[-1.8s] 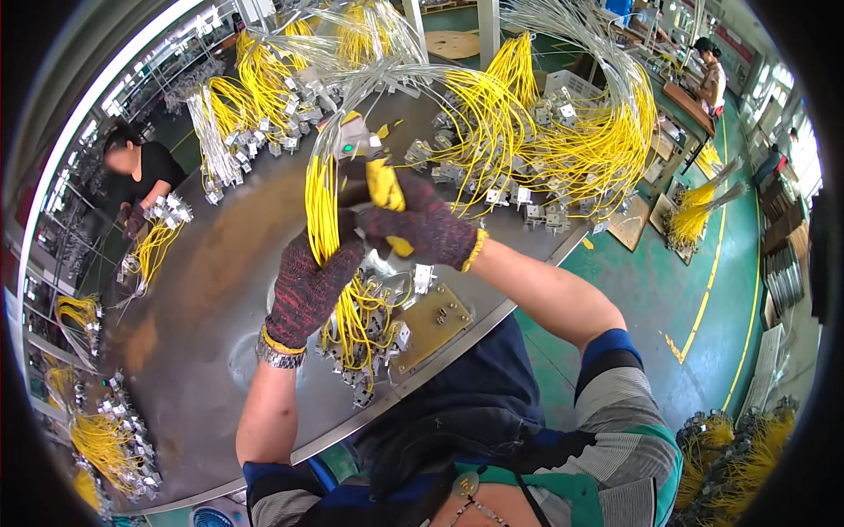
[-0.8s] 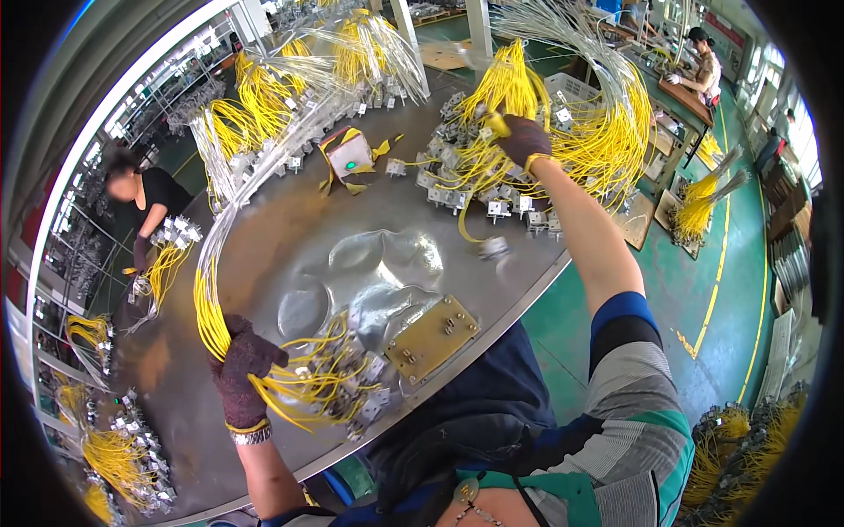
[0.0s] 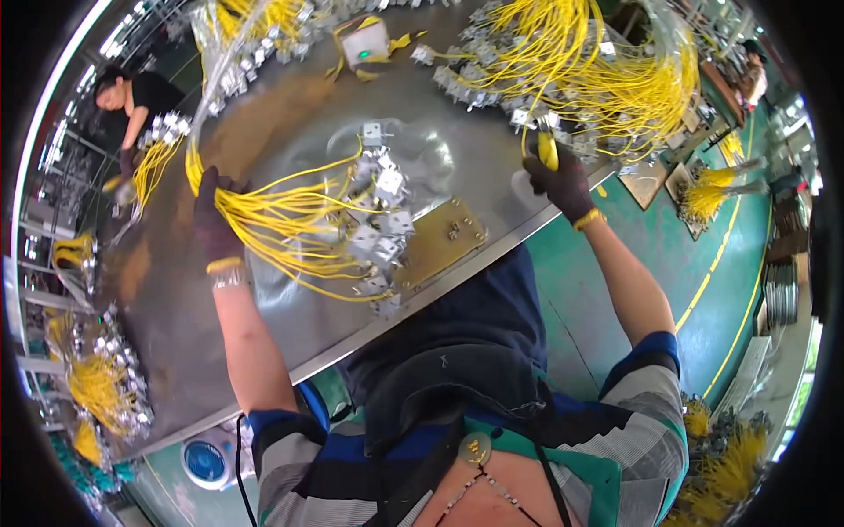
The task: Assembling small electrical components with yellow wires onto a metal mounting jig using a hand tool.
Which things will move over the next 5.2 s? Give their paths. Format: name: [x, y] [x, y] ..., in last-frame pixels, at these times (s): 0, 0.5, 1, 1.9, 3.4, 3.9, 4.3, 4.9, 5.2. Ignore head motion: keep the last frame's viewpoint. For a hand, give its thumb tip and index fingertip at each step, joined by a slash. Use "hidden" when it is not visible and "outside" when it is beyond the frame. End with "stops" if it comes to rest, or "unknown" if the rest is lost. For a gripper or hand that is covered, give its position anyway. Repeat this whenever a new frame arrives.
yellow-handled pliers: [547, 145] [457, 312] [453, 294] [457, 244] [435, 248] [432, 244] [425, 252] [445, 250] [462, 247]
bundle of yellow wires with metal components: [277, 221] [288, 223] [303, 166] [307, 188] stops
small metal component on yellow wire: hidden [361, 293] [363, 274] [404, 229] [420, 252] [417, 253] [418, 252] [433, 255] [429, 254]
left hand: [211, 179]/[215, 174] [307, 230]/[294, 211] [340, 157]/[323, 142] [391, 247]/[385, 215] [428, 269]/[412, 238] [429, 270]/[413, 239] [441, 279]/[416, 239] [445, 282]/[422, 239] [445, 275]/[427, 238]
right hand: [522, 161]/[528, 155] [466, 319]/[447, 309] [442, 329]/[444, 317] [438, 268]/[441, 245] [421, 269]/[421, 238] [421, 271]/[423, 234] [413, 277]/[407, 232] [434, 280]/[437, 241] [463, 265]/[458, 239]

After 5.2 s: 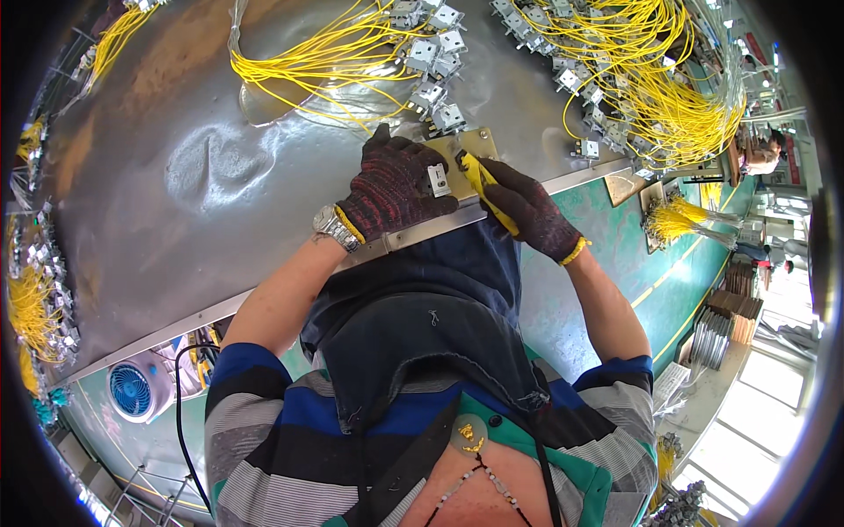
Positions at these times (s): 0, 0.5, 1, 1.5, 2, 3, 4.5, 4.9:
yellow-handled pliers: [483, 184] [478, 196] [475, 185] [485, 177] [470, 237] [461, 216] [464, 139] [451, 169]
small metal component on yellow wire: [438, 180] [440, 182] [442, 172] [437, 177] [432, 169] [427, 158] hidden [403, 224]
small metal component on yellow wire: hidden hidden hidden hidden [442, 120] [442, 120] [432, 143] [427, 173]
left hand: [445, 209]/[434, 162] [446, 204]/[434, 165] [450, 200]/[433, 151] [442, 212]/[433, 158] [435, 185]/[441, 155] [421, 189]/[416, 141] [415, 186]/[415, 129] [404, 212]/[413, 154]
right hand: [481, 205]/[477, 175] [487, 216]/[479, 182] [481, 202]/[479, 172] [479, 203]/[484, 170] [484, 235]/[449, 234] [458, 232]/[459, 206] [430, 161]/[441, 145] [427, 192]/[440, 163]

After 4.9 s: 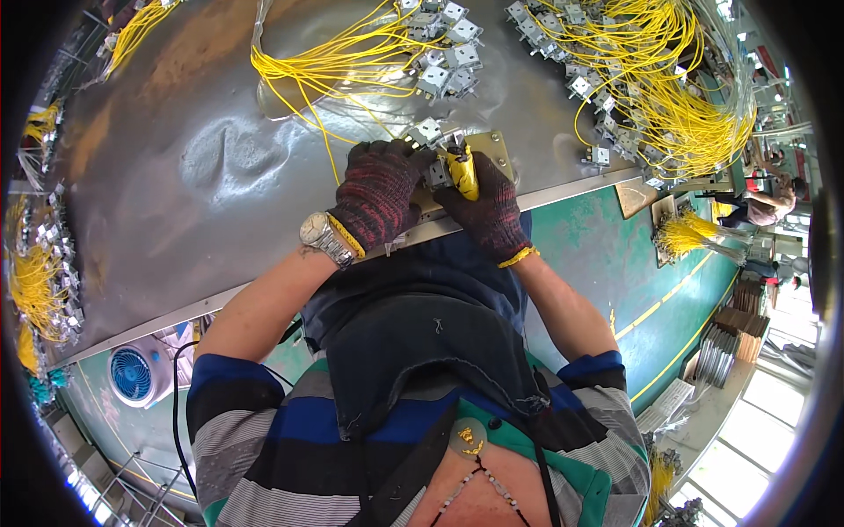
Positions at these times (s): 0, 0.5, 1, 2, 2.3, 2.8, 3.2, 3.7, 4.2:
yellow-handled pliers: [462, 170] [436, 176] [493, 194] [490, 188] [487, 186] [486, 241] [469, 241] [468, 238] [464, 234]
small metal component on yellow wire: [438, 173] [442, 177] [447, 181] [452, 172] [449, 170] [448, 170] [461, 168] [466, 167] [468, 170]
left hand: [414, 211]/[425, 154] [441, 201]/[434, 156] [453, 204]/[443, 162] [461, 203]/[445, 164] [460, 201]/[441, 160] [441, 189]/[452, 156] [440, 183]/[454, 153] [428, 183]/[443, 149] [434, 185]/[444, 148]
right hand: [437, 191]/[451, 164] [433, 201]/[431, 155] [500, 212]/[494, 177] [495, 207]/[491, 174] [489, 206]/[490, 173] [499, 248]/[475, 234] [489, 237]/[452, 235] [479, 229]/[444, 232] [474, 219]/[443, 233]

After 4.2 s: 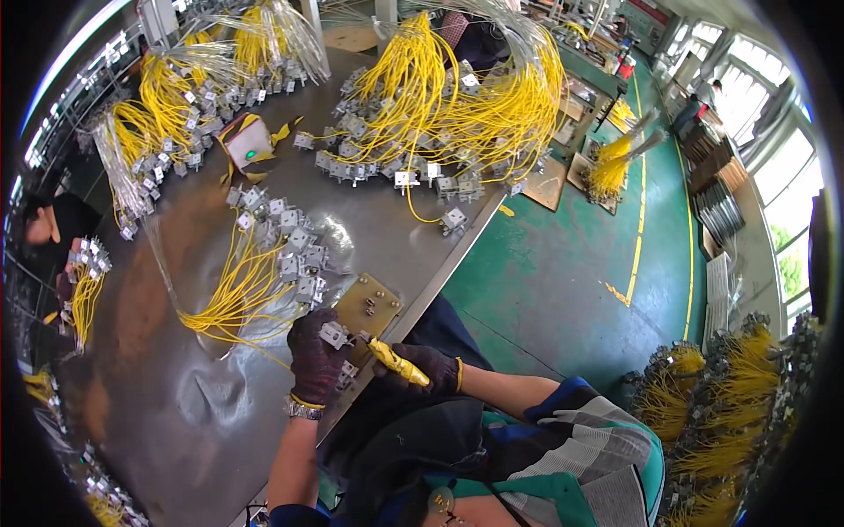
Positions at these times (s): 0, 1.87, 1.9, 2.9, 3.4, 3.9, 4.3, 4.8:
yellow-handled pliers: [394, 360] [336, 299] [330, 304] [352, 314] [346, 318] [363, 327] [382, 324] [371, 325]
small metal component on yellow wire: [334, 336] hidden hidden [352, 375] stops
small metal component on yellow wire: hidden [318, 326] [317, 331] [339, 321] [336, 326] [348, 333] [357, 333] [356, 324]
left hand: [349, 341]/[332, 316] [360, 360]/[342, 357] [358, 366]/[341, 363] [357, 366]/[331, 330] [349, 349]/[326, 330] [366, 352]/[343, 318] [372, 347]/[351, 321] [371, 341]/[351, 319]
right hand: [394, 344]/[379, 369] [342, 320]/[335, 294] [338, 324]/[331, 300] [343, 339]/[338, 317] [340, 347]/[334, 320] [361, 351]/[350, 320] [399, 337]/[377, 313] [385, 334]/[367, 316]

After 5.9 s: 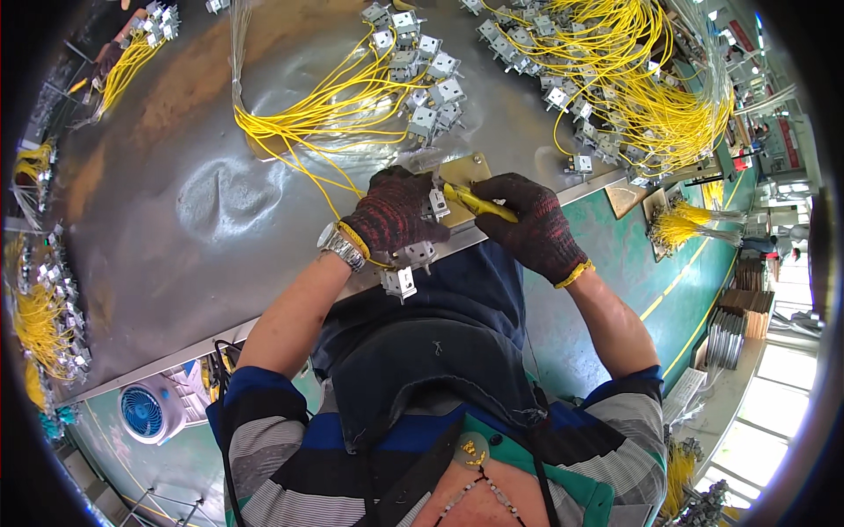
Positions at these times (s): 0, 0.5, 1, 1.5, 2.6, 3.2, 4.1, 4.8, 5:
yellow-handled pliers: [476, 203] [476, 259] [472, 262] [466, 245] [439, 176] [448, 188] [476, 206] stops
small metal component on yellow wire: [438, 202] [435, 196] [440, 196] [440, 189] hidden [411, 259] stops
small metal component on yellow wire: hidden hidden hidden hidden [421, 172] [428, 189] [435, 203] stops
left hand: [442, 233]/[434, 186] [434, 214]/[439, 182] [437, 205]/[439, 174] [431, 205]/[430, 168] [414, 225]/[400, 167] [423, 236]/[413, 177] [444, 228]/[427, 187] [452, 223]/[432, 188] [451, 224]/[430, 190]
right hand: [482, 223]/[478, 192] [491, 261]/[459, 252] [486, 251]/[452, 256] [468, 267]/[466, 239] [414, 195]/[423, 160] [426, 207]/[436, 180] [485, 226]/[475, 193] stops

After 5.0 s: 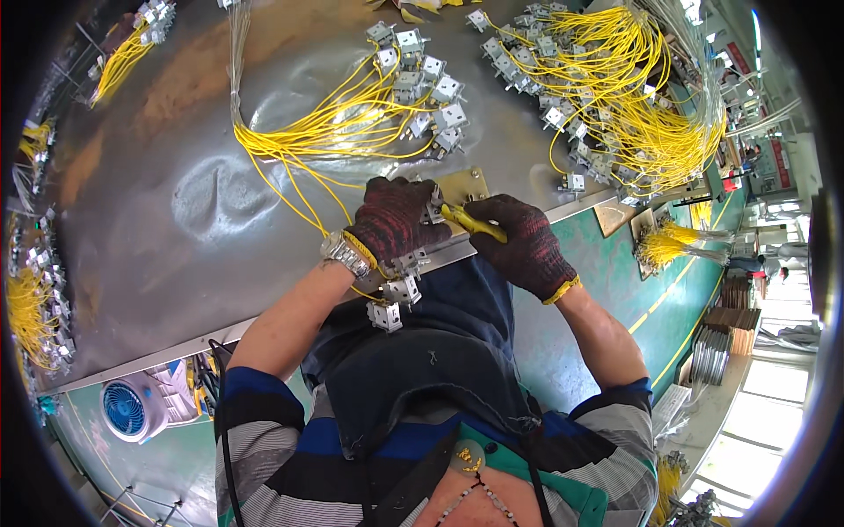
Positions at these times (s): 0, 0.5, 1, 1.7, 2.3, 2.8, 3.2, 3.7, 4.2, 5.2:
yellow-handled pliers: [471, 221] [473, 265] [468, 262] [466, 250] [471, 127] [450, 205] [447, 203] [432, 219] [476, 228] [472, 222]
small metal component on yellow wire: [434, 208] [433, 204] [428, 203] [435, 196] [408, 237] [386, 271] [386, 271] [386, 271] hidden hidden
small metal component on yellow wire: hidden hidden hidden [447, 139] [441, 120] [422, 198] [424, 204] [416, 196] [431, 216] [435, 206]
left hand: [447, 235]/[427, 201] [425, 225]/[433, 193] [426, 218]/[436, 185] [427, 217]/[432, 179] [407, 258]/[388, 238] [398, 239]/[401, 178] [406, 244]/[410, 193] [427, 234]/[417, 185] [440, 240]/[427, 199] [447, 235]/[430, 196]
right hand: [475, 237]/[473, 209] [482, 279]/[460, 258] [481, 258]/[449, 271] [465, 272]/[466, 245] [446, 139]/[450, 131] [419, 216]/[432, 186] [424, 219]/[431, 194] [418, 236]/[427, 203] [486, 244]/[477, 214] [476, 238]/[473, 210]

